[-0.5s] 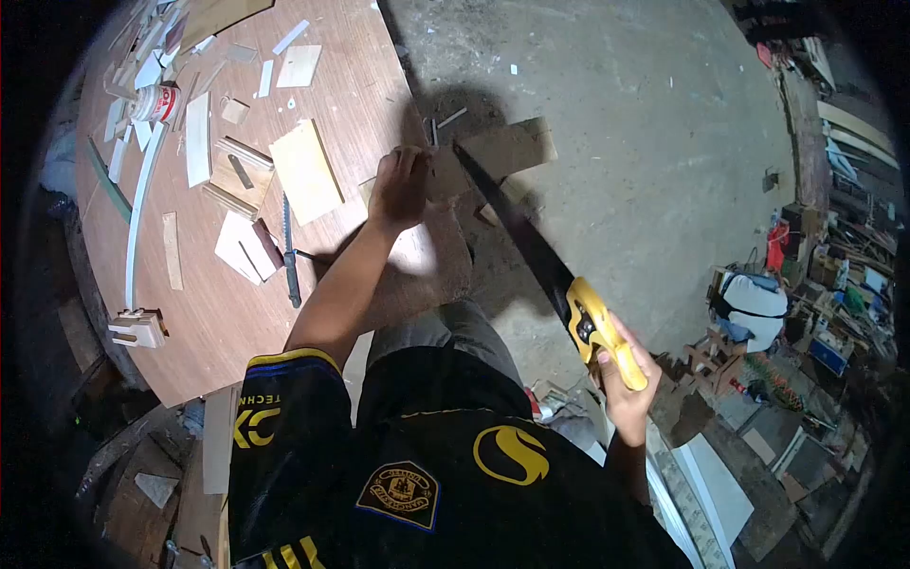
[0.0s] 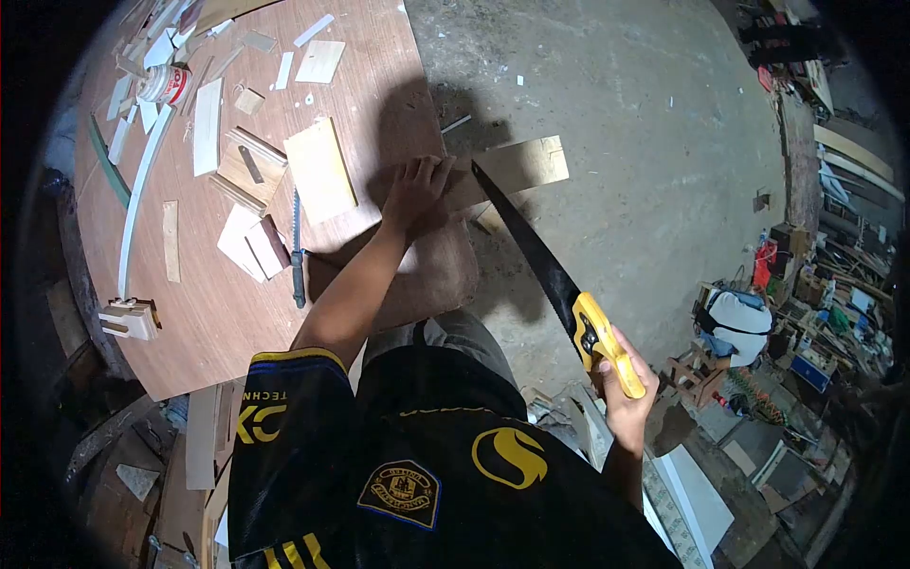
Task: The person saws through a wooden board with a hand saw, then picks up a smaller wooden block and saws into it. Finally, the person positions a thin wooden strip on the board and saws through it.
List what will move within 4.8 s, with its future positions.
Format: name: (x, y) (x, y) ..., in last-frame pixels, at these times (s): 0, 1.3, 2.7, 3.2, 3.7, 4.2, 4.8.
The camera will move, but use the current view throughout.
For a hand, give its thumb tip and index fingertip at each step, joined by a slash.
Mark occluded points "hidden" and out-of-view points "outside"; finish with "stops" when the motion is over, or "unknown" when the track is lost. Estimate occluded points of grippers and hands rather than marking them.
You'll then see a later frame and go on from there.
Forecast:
hand saw with yellow handle: (572, 303) (546, 194) (487, 150) (498, 165) (489, 162) (470, 130) (479, 147)
left hand: (463, 207)/(451, 155) (467, 211)/(454, 157) (468, 207)/(452, 161) (460, 202)/(447, 167) (439, 191)/(446, 161) (454, 196)/(450, 160) (455, 202)/(448, 164)
right hand: (601, 360)/(613, 329) (593, 222)/(583, 177) (507, 175)/(510, 149) (528, 195)/(527, 170) (508, 174)/(510, 156) (481, 138)/(480, 130) (490, 163)/(491, 146)

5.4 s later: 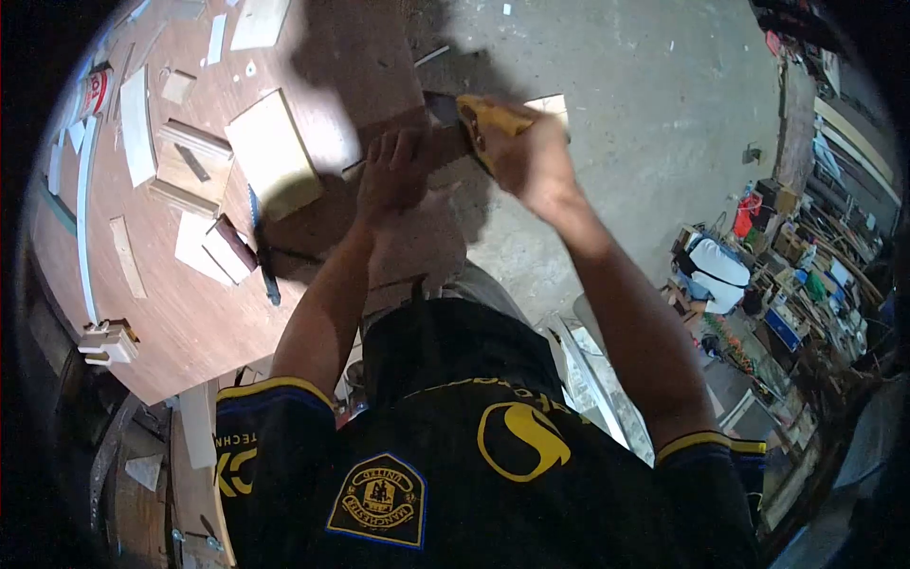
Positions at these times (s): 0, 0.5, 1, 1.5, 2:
hand saw with yellow handle: (468, 118) (476, 125) (486, 164) (564, 199) (511, 203)
long thin wooden board: (452, 144) (457, 144) (459, 148) (468, 150) (472, 148)
right hand: (479, 133)/(473, 121) (495, 167)/(499, 136) (487, 226)/(511, 194) (568, 271)/(584, 238) (519, 264)/(534, 234)

